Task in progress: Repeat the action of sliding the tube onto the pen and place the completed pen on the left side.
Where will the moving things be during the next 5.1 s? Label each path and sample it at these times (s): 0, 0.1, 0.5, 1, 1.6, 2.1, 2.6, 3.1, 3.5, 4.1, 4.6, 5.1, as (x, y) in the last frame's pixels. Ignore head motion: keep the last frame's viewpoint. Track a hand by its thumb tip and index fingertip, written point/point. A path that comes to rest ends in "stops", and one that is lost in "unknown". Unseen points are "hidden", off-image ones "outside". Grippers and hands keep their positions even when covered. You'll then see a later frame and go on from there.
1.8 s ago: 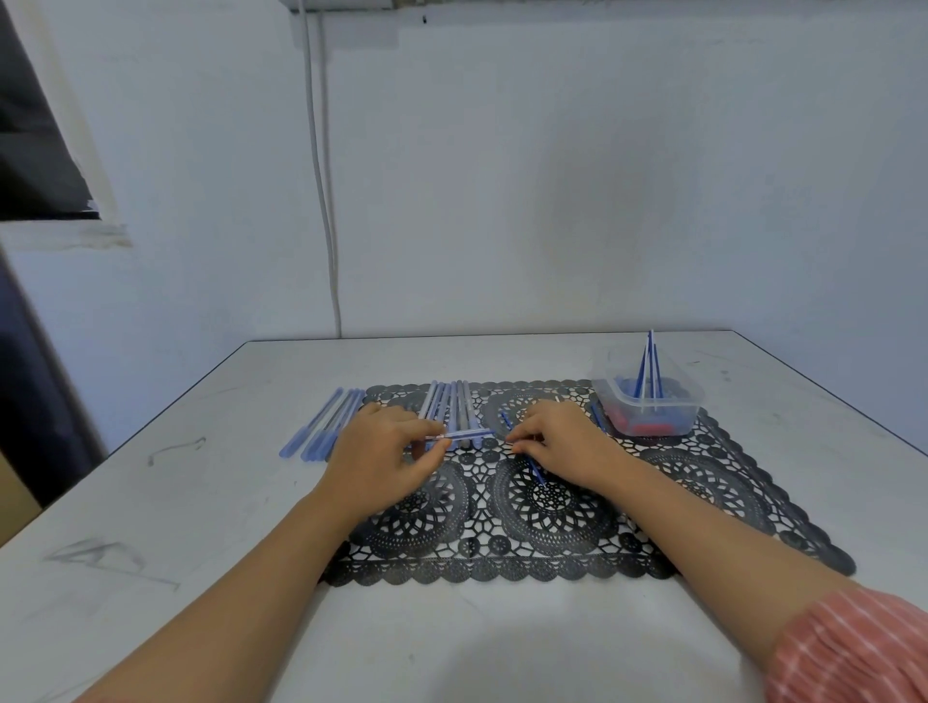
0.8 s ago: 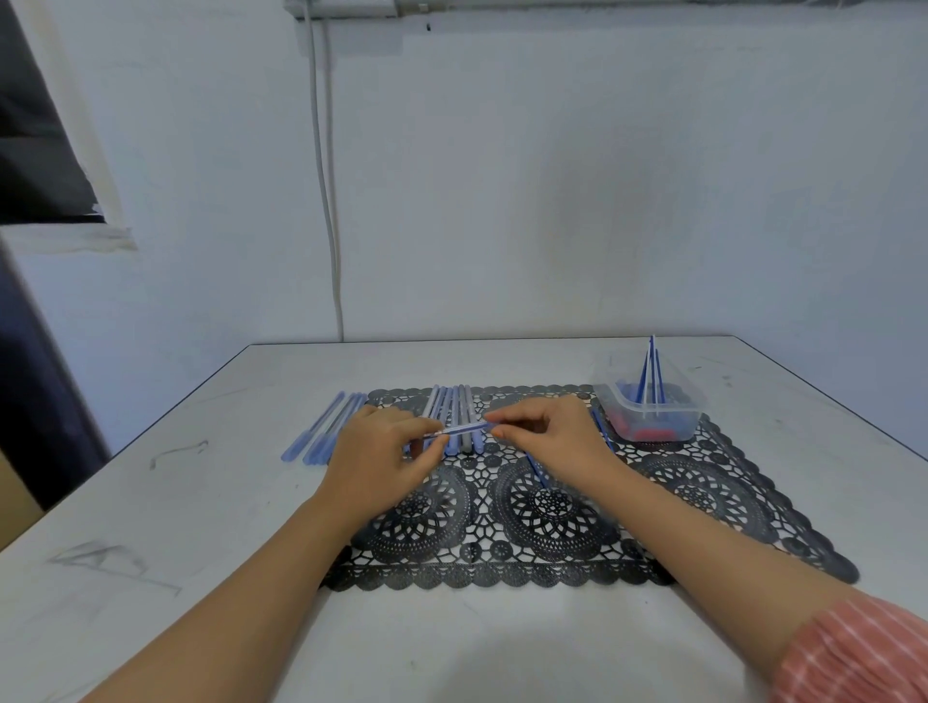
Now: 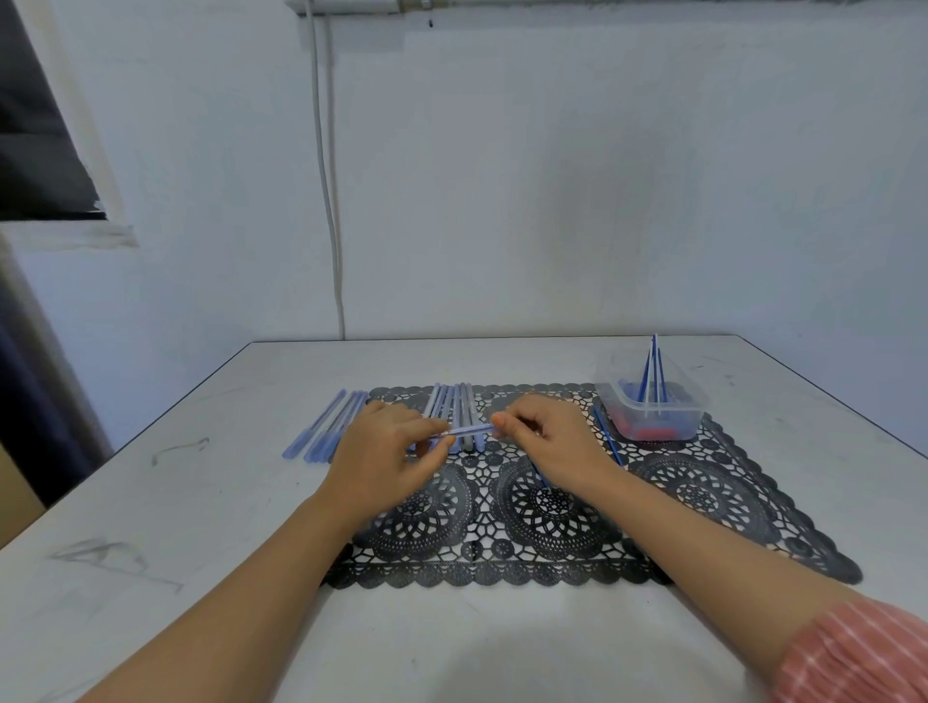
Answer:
blue translucent pen: (445, 433) (447, 432) (451, 432) (447, 434) (451, 435) (462, 421) (378, 390) hidden hidden hidden hidden hidden
blue ink refill: (529, 456) (529, 456) (529, 456) (529, 456) (529, 456) (529, 456) (529, 456) (529, 456) (529, 456) (561, 409) hidden hidden
left hand: (452, 432)/(454, 427) (454, 432)/(456, 427) (457, 433)/(457, 428) (453, 431)/(455, 425) (460, 437)/(458, 431) (440, 426)/(448, 412) (371, 398)/(366, 393) (350, 427)/(348, 439) (364, 411)/(356, 433) (396, 421)/(395, 400) (400, 431)/(401, 408) (400, 432)/(400, 410)
right hand: (493, 414)/(491, 432) (496, 408)/(496, 437) (497, 407)/(496, 423) (491, 425)/(489, 425) (498, 421)/(496, 434) (512, 407)/(512, 435) (490, 451)/(494, 411) (489, 452)/(491, 415) (489, 453)/(491, 416) (509, 431)/(509, 426) (568, 437)/(564, 431) (562, 423)/(550, 410)

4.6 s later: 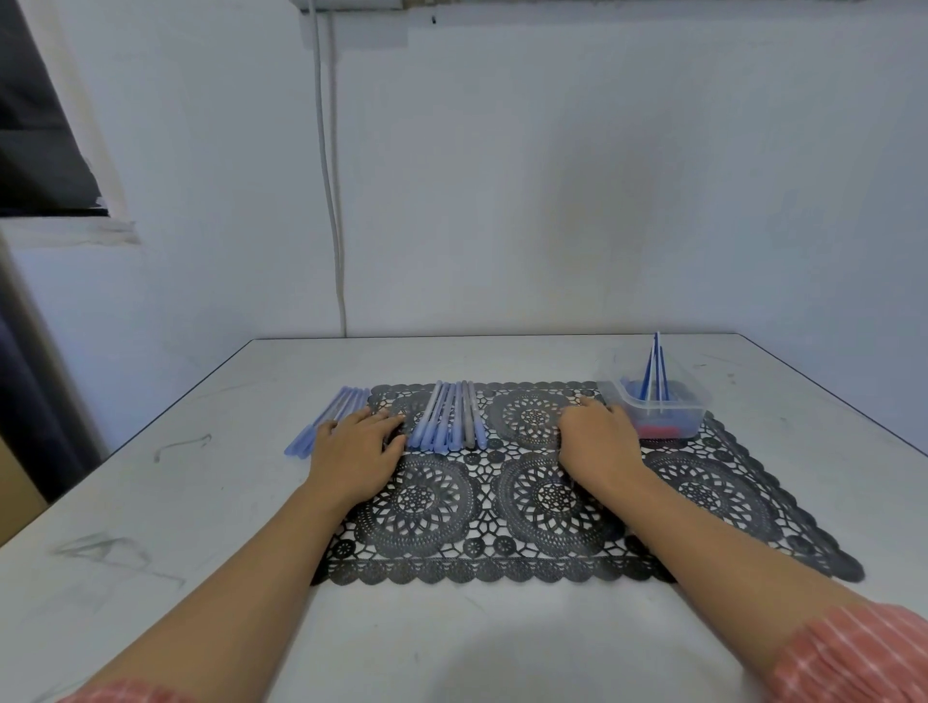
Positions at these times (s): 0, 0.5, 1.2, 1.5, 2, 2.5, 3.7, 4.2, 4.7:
grey translucent pen: (477, 415) (477, 415) (481, 415) (481, 416) (500, 422) (527, 394) (475, 411) (474, 418) (470, 422)
left hand: (402, 428)/(403, 406) (402, 429)/(401, 407) (404, 429)/(403, 407) (403, 430)/(403, 407) (404, 430)/(402, 406) (408, 415)/(407, 402) (441, 410)/(440, 409) (447, 414)/(427, 437) (445, 419)/(426, 441)
right hand: (570, 435)/(566, 429) (564, 421)/(552, 408) (482, 452)/(474, 421) (488, 444)/(475, 431) (501, 443)/(500, 438) (532, 413)/(519, 375) (497, 413)/(500, 410) (500, 409)/(514, 420) (513, 440)/(501, 424)

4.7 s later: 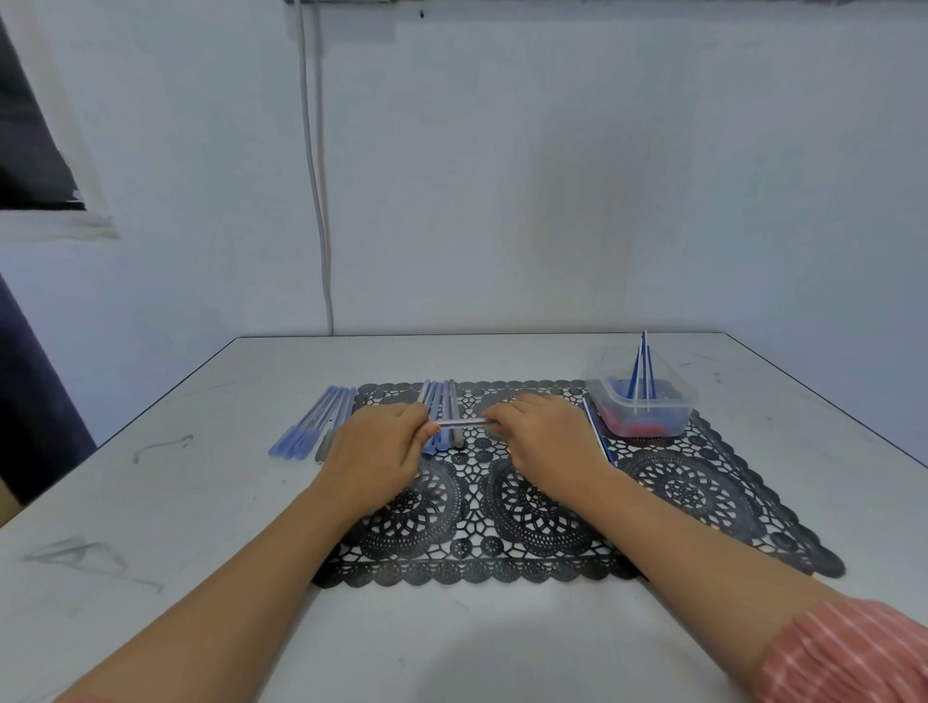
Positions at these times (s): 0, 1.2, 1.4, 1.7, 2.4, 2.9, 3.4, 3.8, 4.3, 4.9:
grey translucent pen: (458, 422) (451, 418) (448, 418) (443, 414) (439, 402) (421, 396) (428, 397) (423, 398) (431, 403) (425, 412)
small clear pen tip: hidden hidden hidden hidden (491, 401) (516, 388) (514, 425) (513, 429) (520, 431) (520, 431)
dark ink refill: hidden hidden hidden hidden hidden (479, 387) (480, 383) (478, 375) (488, 387) (467, 408)
left hand: (433, 418)/(413, 441) (427, 418)/(415, 433) (422, 419)/(412, 430) (417, 412)/(408, 420) (414, 406)/(413, 402) (405, 402)/(404, 396) (411, 406)/(412, 406) (414, 408)/(417, 406) (420, 416)/(421, 415) (420, 421)/(418, 415)
right hand: (501, 439)/(489, 424) (492, 424)/(489, 416) (490, 422)/(485, 412) (491, 420)/(486, 420) (507, 407)/(489, 396) (512, 389)/(520, 364) (511, 419)/(502, 411) (507, 425)/(494, 405) (537, 390)/(515, 355) (495, 425)/(469, 398)

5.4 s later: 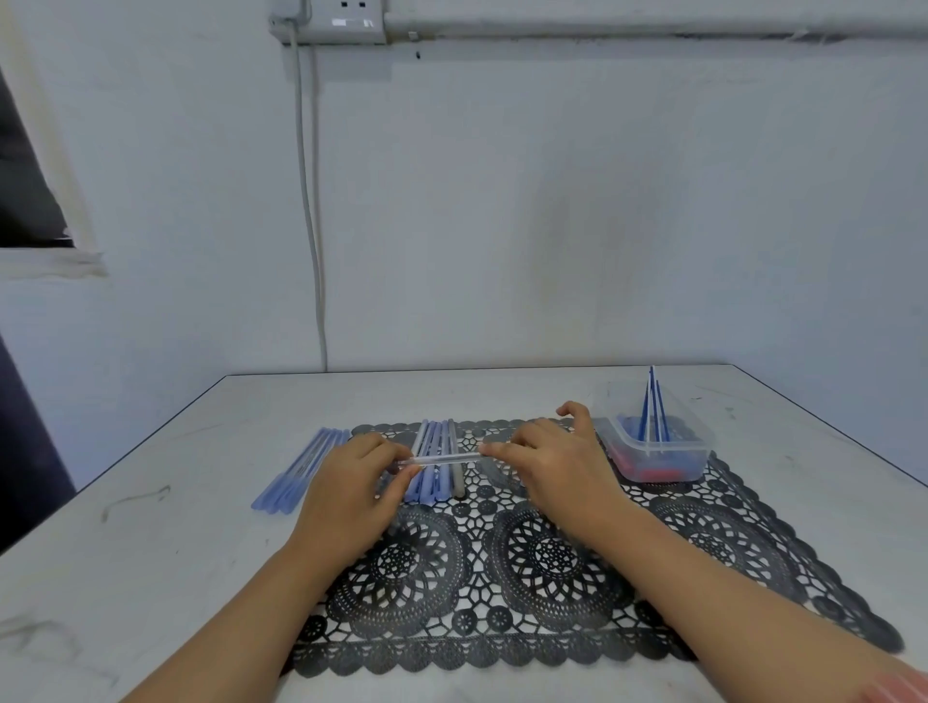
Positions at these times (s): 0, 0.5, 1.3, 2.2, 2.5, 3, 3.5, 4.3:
grey translucent pen: (426, 459) (427, 460) (409, 443) (415, 448) stops
dark ink refill: (489, 455) (573, 431) hidden hidden hidden hidden hidden hidden
left hand: (412, 473)/(413, 464) (415, 469)/(414, 463) (392, 458)/(392, 453) (400, 460)/(397, 458) (403, 461)/(398, 461) stops
right hand: (525, 471)/(493, 451) (585, 423)/(577, 426) (569, 458)/(565, 462) (632, 406)/(639, 420) (640, 417)/(643, 427) (644, 418)/(629, 419) (653, 395)/(632, 386) (553, 450)/(512, 418)

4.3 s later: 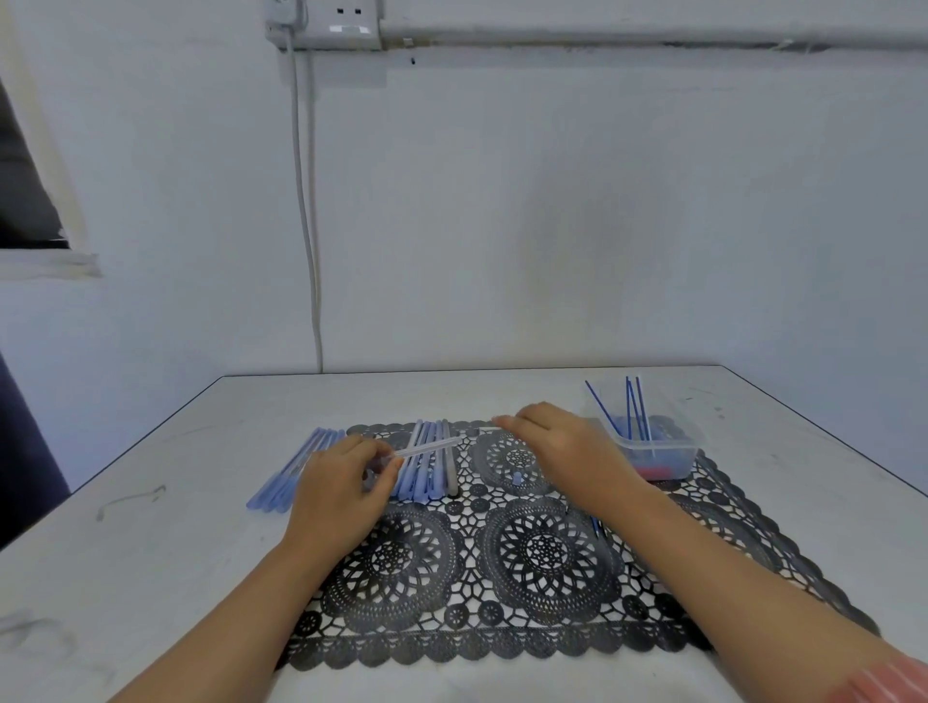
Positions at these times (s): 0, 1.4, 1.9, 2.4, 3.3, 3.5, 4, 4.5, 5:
white pen refill: (490, 425) (477, 435) (478, 440) (476, 434) (478, 439) (478, 439) (489, 437) (484, 441) (467, 453)
right hand: (545, 450)/(504, 417) (541, 467)/(479, 431) (535, 465)/(480, 433) (535, 470)/(483, 433) (537, 460)/(481, 430) (532, 457)/(480, 431) (504, 432)/(512, 430) (499, 437)/(510, 435) (528, 467)/(483, 441)

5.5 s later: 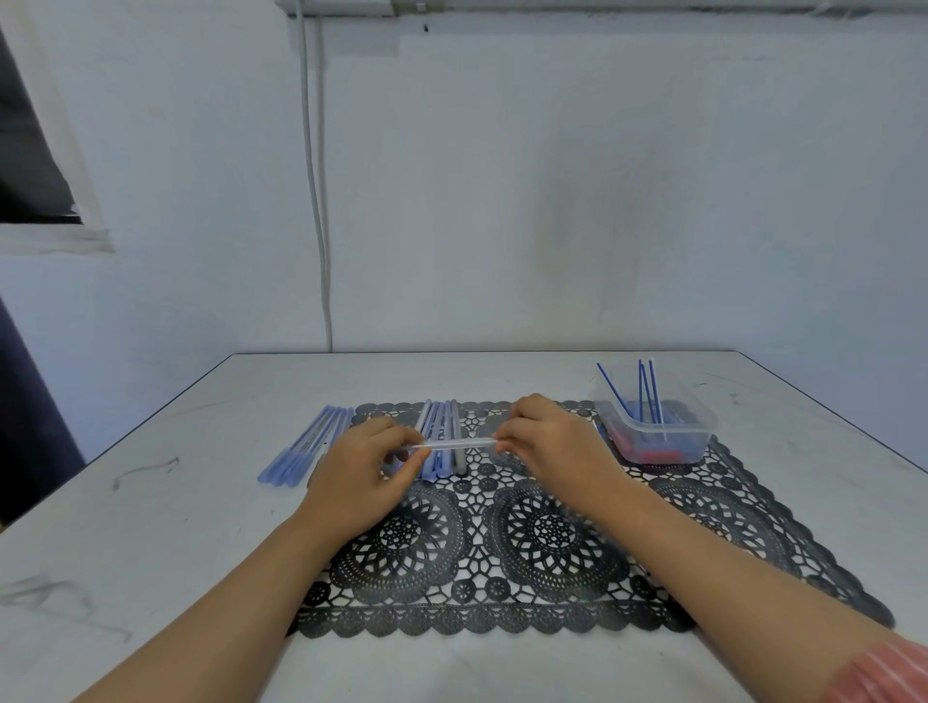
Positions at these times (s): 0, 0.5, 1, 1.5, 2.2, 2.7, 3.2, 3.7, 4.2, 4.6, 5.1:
small clear pen tip: hidden hidden (522, 455) (517, 441) (500, 435) (496, 439) (499, 437) (500, 433) (502, 431) (502, 436) (505, 442)
left hand: (426, 449)/(427, 445) (430, 457)/(432, 452) (423, 450)/(414, 412) (424, 454)/(424, 442) (424, 455)/(423, 446) (423, 458)/(426, 448) (424, 456)/(427, 448) (427, 454)/(427, 447) (426, 454)/(426, 448) (426, 454)/(426, 447) (430, 459)/(425, 455)
right hand: (495, 453)/(496, 442) (488, 466)/(495, 455) (507, 457)/(509, 430) (518, 440)/(502, 435) (500, 444)/(489, 424) (495, 443)/(483, 427) (496, 433)/(478, 410) (496, 419)/(489, 431) (492, 433)/(493, 426) (491, 439)/(493, 433) (493, 441)/(495, 444)

